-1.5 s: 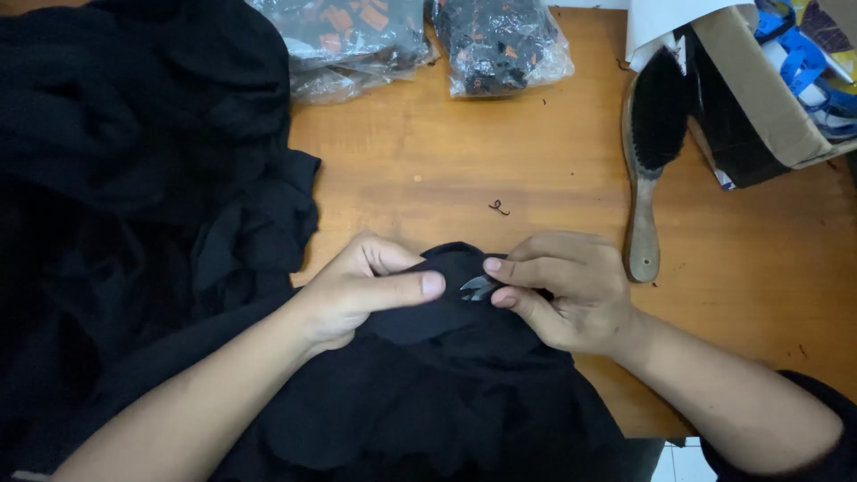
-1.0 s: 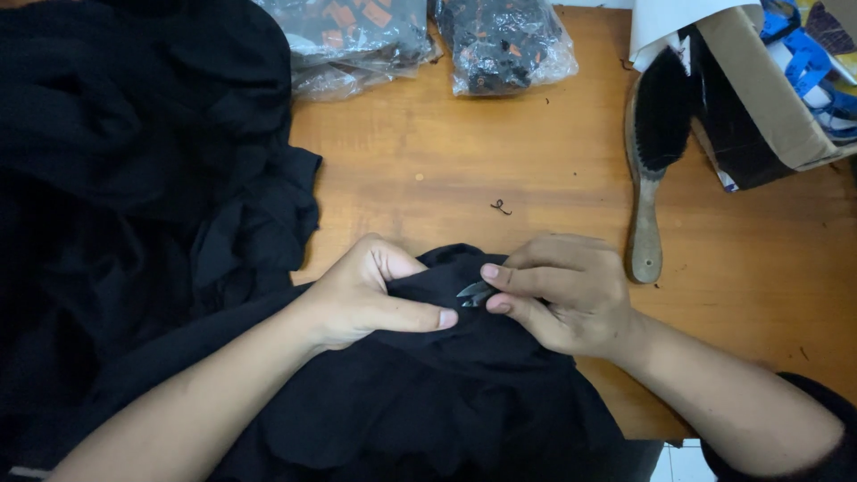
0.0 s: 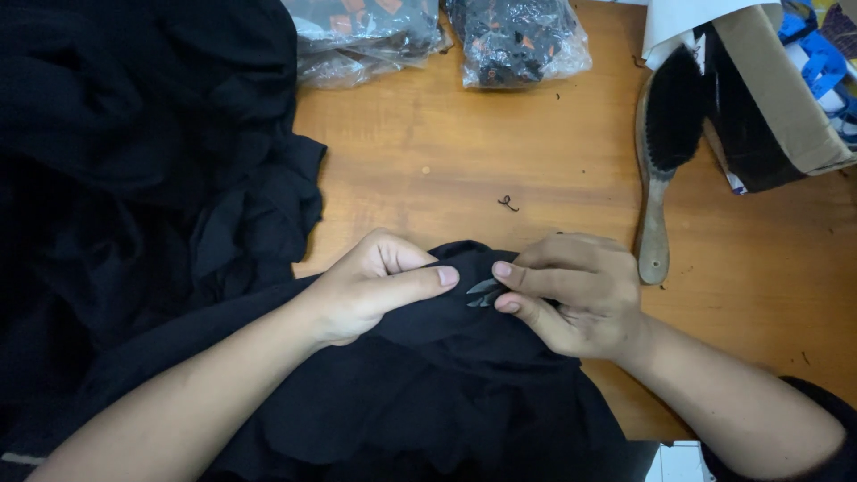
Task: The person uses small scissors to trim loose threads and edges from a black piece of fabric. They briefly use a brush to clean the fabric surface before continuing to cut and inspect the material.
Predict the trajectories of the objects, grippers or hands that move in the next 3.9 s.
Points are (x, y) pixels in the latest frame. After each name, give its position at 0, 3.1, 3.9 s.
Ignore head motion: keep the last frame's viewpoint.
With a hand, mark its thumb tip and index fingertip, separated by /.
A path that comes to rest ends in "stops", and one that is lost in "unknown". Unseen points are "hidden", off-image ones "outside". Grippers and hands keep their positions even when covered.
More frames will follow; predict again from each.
left hand: (450, 291)/(456, 302) (449, 285)/(457, 304) (469, 320)/(477, 301)
right hand: (496, 283)/(490, 268) (506, 283)/(500, 282) (506, 280)/(503, 281)

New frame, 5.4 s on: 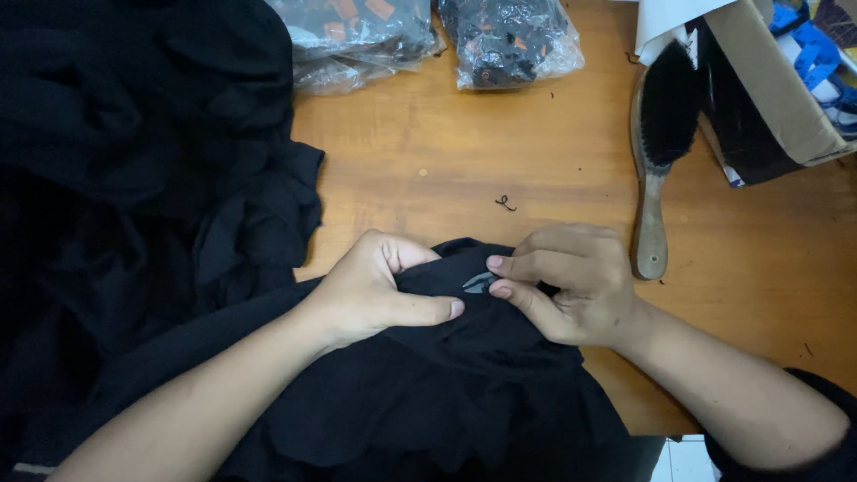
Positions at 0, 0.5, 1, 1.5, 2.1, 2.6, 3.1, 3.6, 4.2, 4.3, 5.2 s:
left hand: (461, 312)/(466, 295) (460, 312)/(464, 299) (434, 271)/(442, 286) (436, 270)/(443, 289) (446, 273)/(452, 293) (450, 272)/(453, 285) (442, 269)/(447, 283) (445, 271)/(453, 281) (443, 277)/(453, 284) (444, 276)/(453, 284) (454, 282)/(455, 288)

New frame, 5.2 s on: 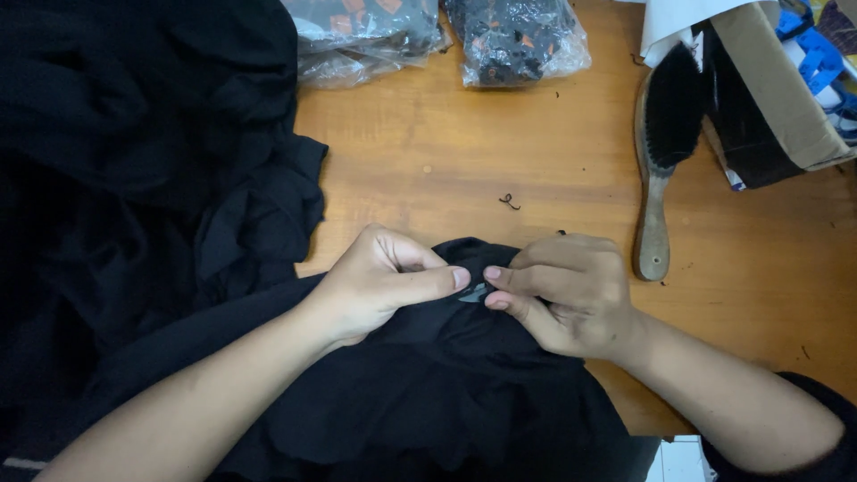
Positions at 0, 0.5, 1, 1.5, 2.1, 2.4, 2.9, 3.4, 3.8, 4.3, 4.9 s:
black fabric garment: (443, 374) (443, 374) (442, 375) (442, 376) (442, 376) (442, 377) (441, 376) (439, 374) (460, 388) (431, 392) outside
small thread scissors: (482, 291) (478, 292) (476, 292) (475, 293) (469, 293) (471, 293) (469, 294) (555, 282) (585, 244) (679, 212) (678, 212)
left hand: (458, 280)/(459, 286) (460, 279)/(459, 290) (461, 276)/(458, 289) (460, 277)/(457, 290) (462, 272)/(456, 290) (465, 270)/(457, 289) (463, 270)/(456, 286) (458, 262)/(465, 264) (460, 260)/(465, 263) (438, 241)/(442, 249) (269, 477)/(299, 432)
right hand: (487, 286)/(486, 281) (481, 287)/(482, 281) (481, 287)/(484, 282) (480, 287)/(486, 286) (477, 288)/(480, 285) (477, 289)/(479, 282) (479, 289)/(479, 287) (499, 340)/(503, 254) (522, 255)/(534, 229) (641, 198)/(634, 210) (624, 203)/(673, 232)

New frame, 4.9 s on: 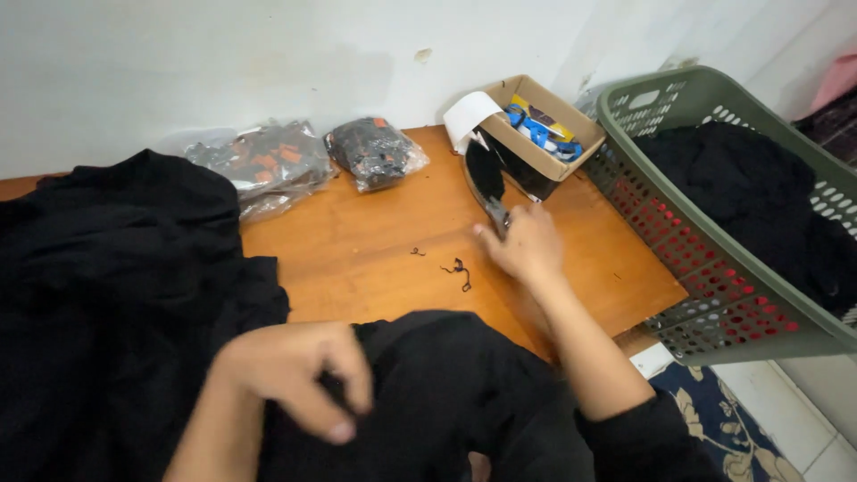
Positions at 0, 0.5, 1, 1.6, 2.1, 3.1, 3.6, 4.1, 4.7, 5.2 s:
black fabric garment: (428, 402) (340, 408) (386, 416) (380, 427) (383, 419) (375, 425) (379, 431) (363, 426) (366, 423) (367, 417)
small thread scissors: (505, 220) (441, 340) (431, 310) (421, 280) hidden hidden hidden (433, 285) (477, 212) (443, 191)
wooden brush with black bristles: (490, 194) (391, 272) (605, 339) (414, 239) (683, 347) (541, 262) (428, 270) (420, 236) (457, 184) (436, 165)
small plastic bag of dark tags: (374, 151) (374, 151) (374, 151) (374, 151) (374, 151) (374, 151) (374, 151) (409, 148) (411, 140) (385, 147)
left hand: (343, 430)/(347, 412) (120, 425)/(141, 411) (190, 388)/(195, 393) (212, 369)/(216, 373) (227, 371)/(229, 376) (248, 343)/(251, 352) (271, 337)/(269, 350) (267, 331)/(268, 341) (284, 339)/(283, 340) (289, 338)/(285, 341)
right hand: (477, 225)/(509, 232) (426, 332)/(419, 340) (620, 407)/(612, 409) (419, 284)/(422, 288) (657, 389)/(659, 397) (527, 302)/(525, 307) (445, 333)/(460, 340) (417, 275)/(432, 291) (456, 214)/(460, 220) (431, 191)/(432, 198)

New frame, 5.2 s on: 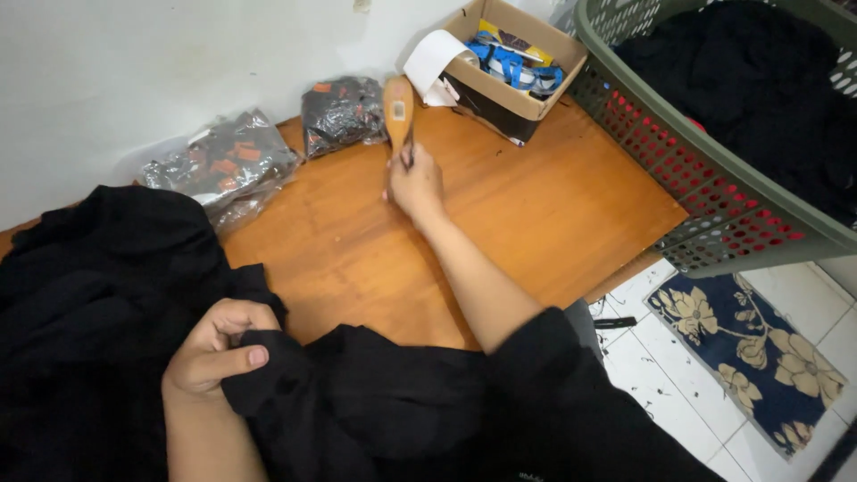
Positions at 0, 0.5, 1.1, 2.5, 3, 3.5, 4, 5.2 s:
black fabric garment: (362, 408) (367, 406) (373, 404) (408, 382) (399, 383) (383, 391) (366, 401) (352, 389)
small thread scissors: (410, 155) (489, 221) (502, 229) (567, 140) (589, 231) (614, 336) (682, 330) (397, 199)
wooden brush with black bristles: (399, 126) (493, 178) (500, 178) (586, 109) (623, 169) (602, 260) (706, 272) (387, 101)
left hand: (273, 354)/(272, 355) (280, 346)/(280, 353) (289, 347)/(285, 355) (327, 342)/(324, 356) (337, 346)/(339, 352) (307, 296)/(313, 294) (267, 282)/(271, 276) (317, 283)/(324, 267)
right hand: (397, 157)/(399, 165) (469, 211)/(473, 223) (492, 215)/(494, 225) (554, 148)/(562, 148) (584, 202)/(588, 209) (597, 329)/(595, 332) (653, 306)/(649, 318) (360, 216)/(365, 216)

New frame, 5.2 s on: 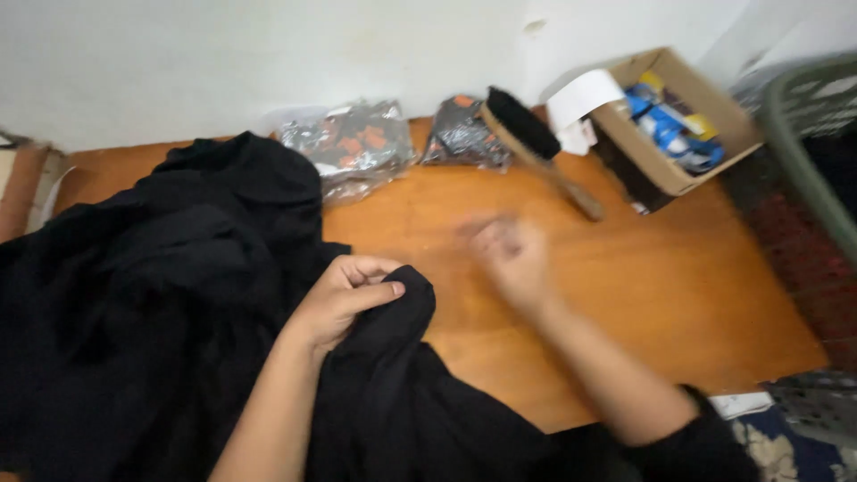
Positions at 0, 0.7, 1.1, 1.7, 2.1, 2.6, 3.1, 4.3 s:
black fabric garment: (402, 408) (506, 329) (513, 306) (495, 303) (489, 309) (476, 319) (467, 319) (475, 335)
small thread scissors: (508, 234) (627, 156) (633, 164) (629, 176) (620, 179) (606, 191) (618, 190) (565, 220)
left hand: (404, 291)/(415, 276) (448, 243)/(461, 236) (427, 232)/(439, 221) (416, 227)/(403, 218) (395, 234)/(390, 224) (371, 223)/(370, 228) (348, 226)/(346, 231) (486, 278)/(484, 274)
right hand: (465, 238)/(469, 240) (574, 162)/(613, 188) (579, 164)/(610, 189) (575, 199)/(610, 206) (573, 211)/(605, 209) (552, 221)/(592, 218) (555, 227)/(604, 222) (519, 267)/(559, 240)

